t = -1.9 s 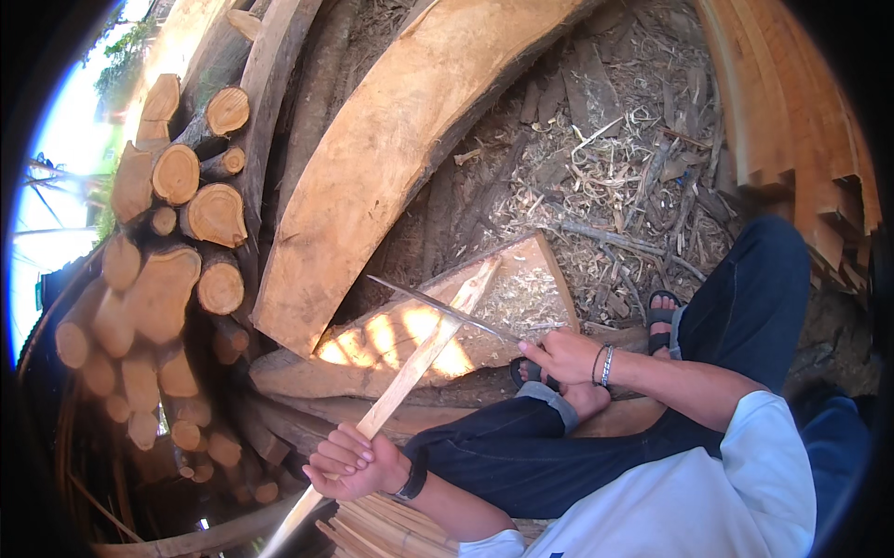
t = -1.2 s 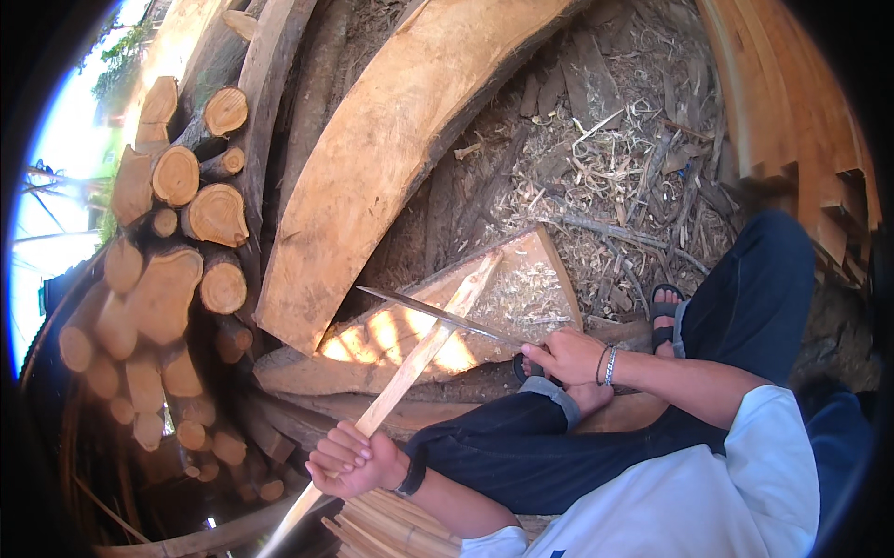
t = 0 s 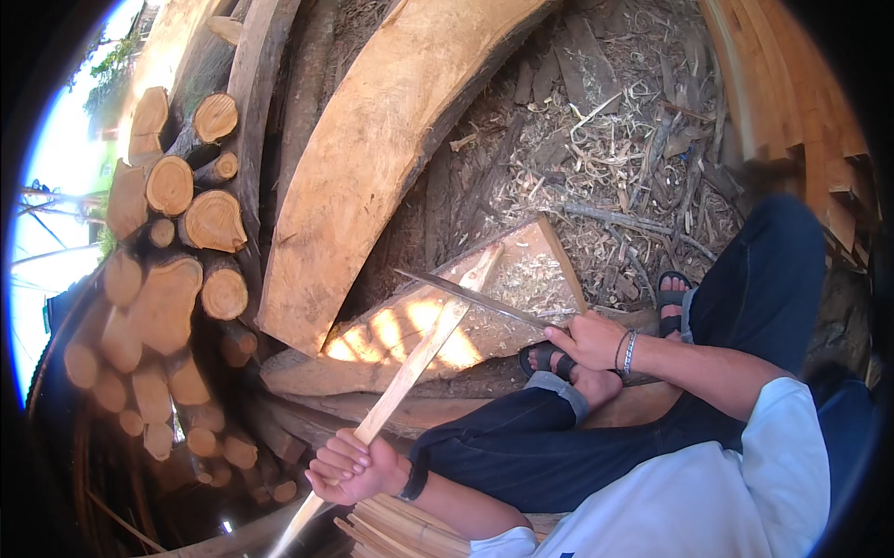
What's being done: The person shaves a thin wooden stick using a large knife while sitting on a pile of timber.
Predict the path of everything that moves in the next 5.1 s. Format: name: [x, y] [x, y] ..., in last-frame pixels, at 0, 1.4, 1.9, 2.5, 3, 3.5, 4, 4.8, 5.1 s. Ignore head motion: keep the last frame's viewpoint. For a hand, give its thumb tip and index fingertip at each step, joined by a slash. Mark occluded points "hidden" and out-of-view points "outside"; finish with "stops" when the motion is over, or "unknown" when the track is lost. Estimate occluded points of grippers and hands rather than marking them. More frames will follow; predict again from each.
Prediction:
large knife with wooden handle: [492, 304] [478, 311] [469, 323] [481, 315] [474, 326] [473, 319] [480, 308] [455, 337] [447, 350]
right hand: [549, 339]/[575, 355] [532, 341]/[563, 358] [532, 343]/[563, 359] [536, 343]/[567, 360] [535, 345]/[565, 359] [532, 350]/[564, 364] [534, 338]/[562, 358] [524, 354]/[557, 362] [514, 370]/[552, 380]

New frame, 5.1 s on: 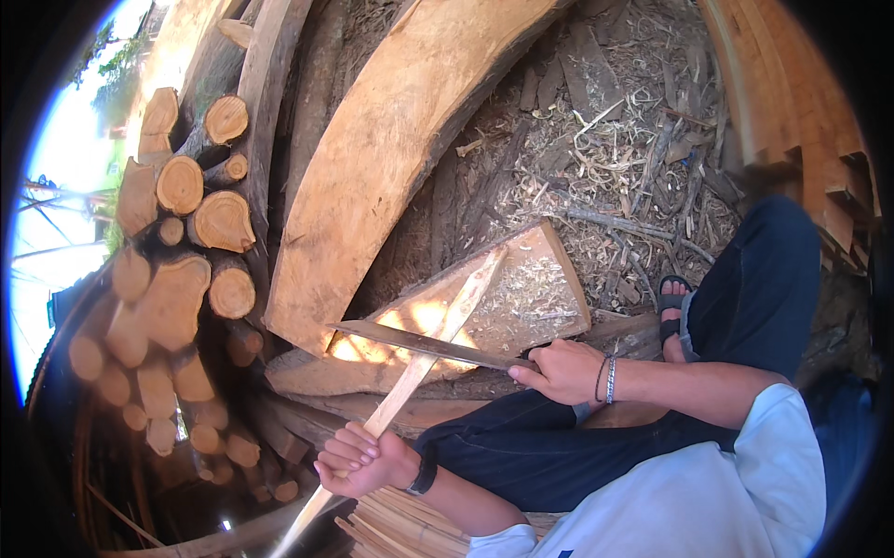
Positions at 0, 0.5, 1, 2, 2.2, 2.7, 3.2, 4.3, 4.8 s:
large knife with wooden handle: [450, 350] [454, 343] [461, 332] [474, 315] [480, 306] [457, 332] [480, 305] [457, 332] [443, 347]
right hand: [514, 369]/[551, 380] [518, 360]/[554, 373] [522, 349]/[561, 361] [526, 338]/[559, 357] [529, 334]/[560, 354] [516, 357]/[553, 370] [529, 334]/[557, 355] [517, 354]/[551, 369] [509, 374]/[540, 378]

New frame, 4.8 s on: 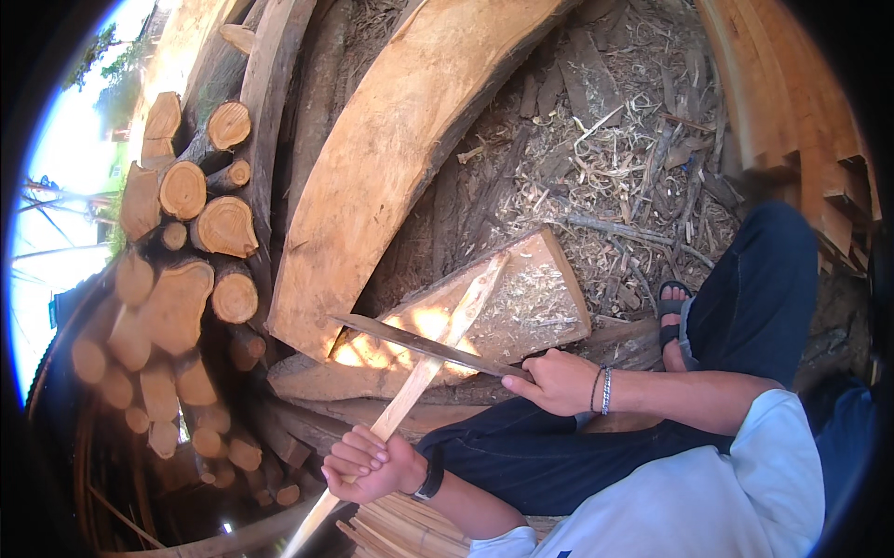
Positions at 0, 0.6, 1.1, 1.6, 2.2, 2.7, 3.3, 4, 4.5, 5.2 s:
thin pale wooden stick: [411, 391] [410, 392] [410, 391] [410, 391] [409, 392] [406, 390] [345, 412] [397, 279] [440, 257] [490, 178]
large knife with wooden handle: [444, 352] [453, 345] [441, 356] [458, 335] [496, 294] [486, 308] [538, 259] [517, 189] [488, 250] [470, 97]
right hand: [509, 379]/[541, 383] [517, 360]/[552, 369] [515, 370]/[549, 376] [523, 350]/[559, 363] [541, 324]/[573, 342] [538, 331]/[571, 344] [569, 300]/[593, 301] [567, 289]/[593, 284] [558, 340]/[584, 320] [512, 214]/[545, 199]

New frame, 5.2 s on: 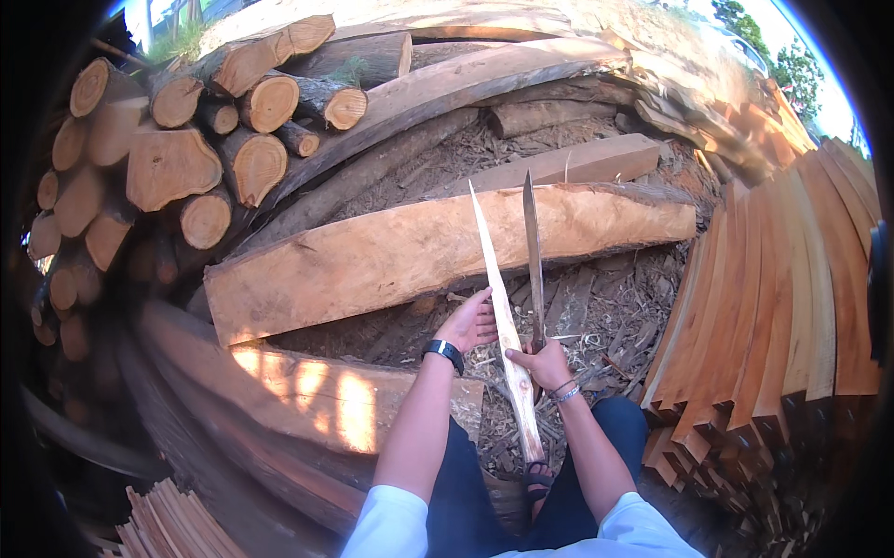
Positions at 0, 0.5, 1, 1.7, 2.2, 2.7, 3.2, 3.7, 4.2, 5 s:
thin pale wooden stick: [506, 328] [487, 278] [447, 215] [450, 252] [417, 278] [438, 217] [529, 172] [564, 164] [583, 155] [508, 270]
large knife with wooden handle: [536, 279] [534, 304] [578, 304] [570, 308] [562, 299] [589, 288] [604, 283] [598, 289] [630, 303] [598, 305]
left hand: [487, 291]/[499, 308] [492, 325]/[494, 319] [467, 257]/[465, 249] [478, 317]/[467, 275] [425, 312]/[426, 293] [458, 283]/[446, 235] [547, 251]/[541, 225] [585, 249]/[583, 238] [632, 185]/[634, 187] [548, 174]/[552, 227]
right hand: [505, 356]/[529, 360] [511, 356]/[517, 361] [552, 353]/[551, 359] [545, 354]/[549, 361] [538, 344]/[537, 349] [562, 338]/[569, 352] [572, 332]/[582, 348] [568, 345]/[569, 350] [587, 348]/[596, 357] [575, 377]/[580, 367]

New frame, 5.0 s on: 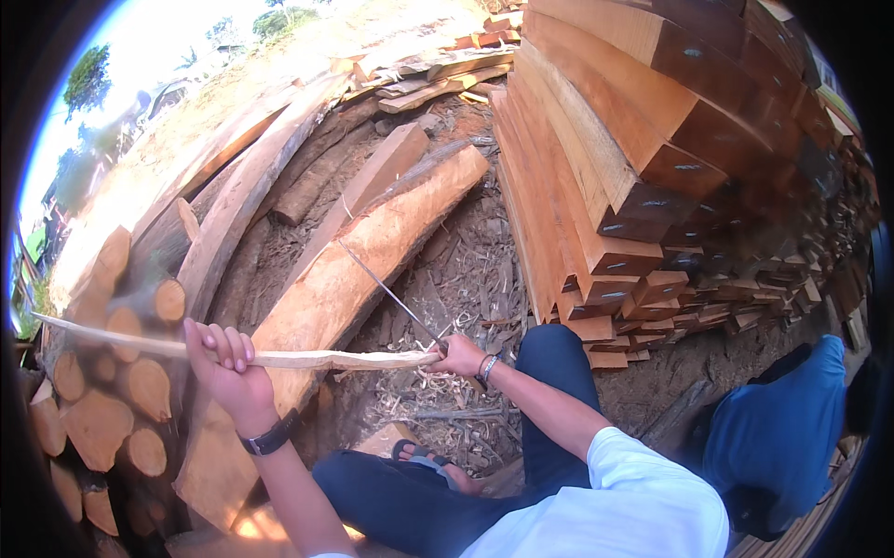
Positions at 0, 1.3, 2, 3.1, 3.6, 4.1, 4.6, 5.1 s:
thin pale wooden stick: [265, 359] [280, 251] [307, 242] [232, 502] [273, 478] [297, 532] [303, 534] [294, 535]
large knife with wooden handle: [402, 306] [438, 287] [442, 290] [439, 297] [421, 318] [357, 421] [381, 486] [382, 473]
left hand: [185, 323]/[209, 343] [287, 210]/[311, 251] [316, 201]/[335, 241] [133, 525]/[185, 534] [222, 472]/[259, 481] [267, 532]/[294, 533] outside outside
right hand: [428, 370]/[433, 358] [440, 341]/[455, 345] [440, 336]/[455, 341] [435, 323]/[447, 331] [433, 357]/[453, 363] [417, 447]/[434, 439] [436, 495]/[447, 485] [437, 488]/[452, 479]

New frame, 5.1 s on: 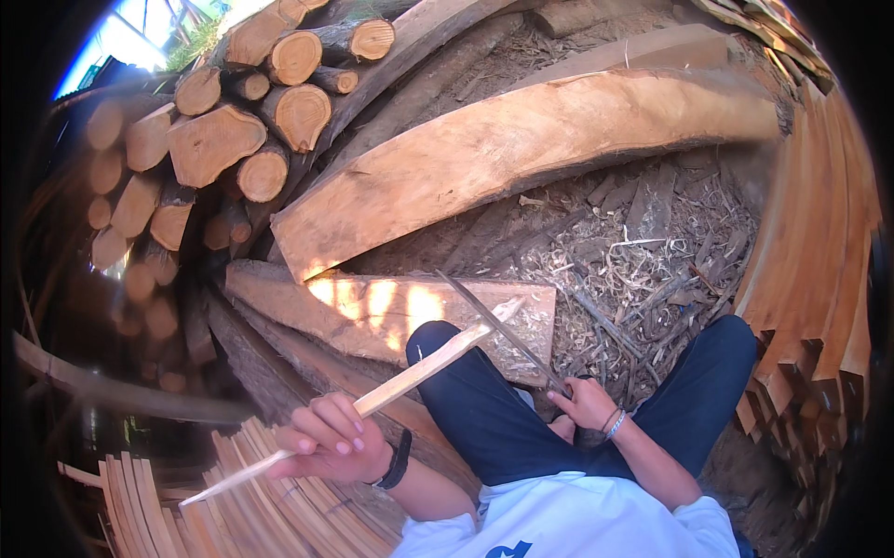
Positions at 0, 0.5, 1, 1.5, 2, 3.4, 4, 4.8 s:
thin pale wooden stick: [384, 395] [377, 404] [403, 389] [409, 383] [415, 376] [422, 372] [423, 373] [411, 374]
large knife with wooden handle: [511, 338] [457, 351] [445, 364] [457, 359] [463, 349] [456, 365] [455, 366] [471, 355]
left hand: [262, 471]/[312, 450] [258, 481]/[329, 461] [261, 486]/[328, 464] [258, 484]/[324, 466] [255, 479]/[324, 458] [253, 477]/[327, 455] [258, 482]/[333, 459] [250, 477]/[323, 457]
right hand: [550, 397]/[566, 396] [520, 419]/[535, 422] [522, 414]/[536, 423] [523, 412]/[534, 421] [528, 405]/[539, 415] [527, 414]/[540, 419] stops

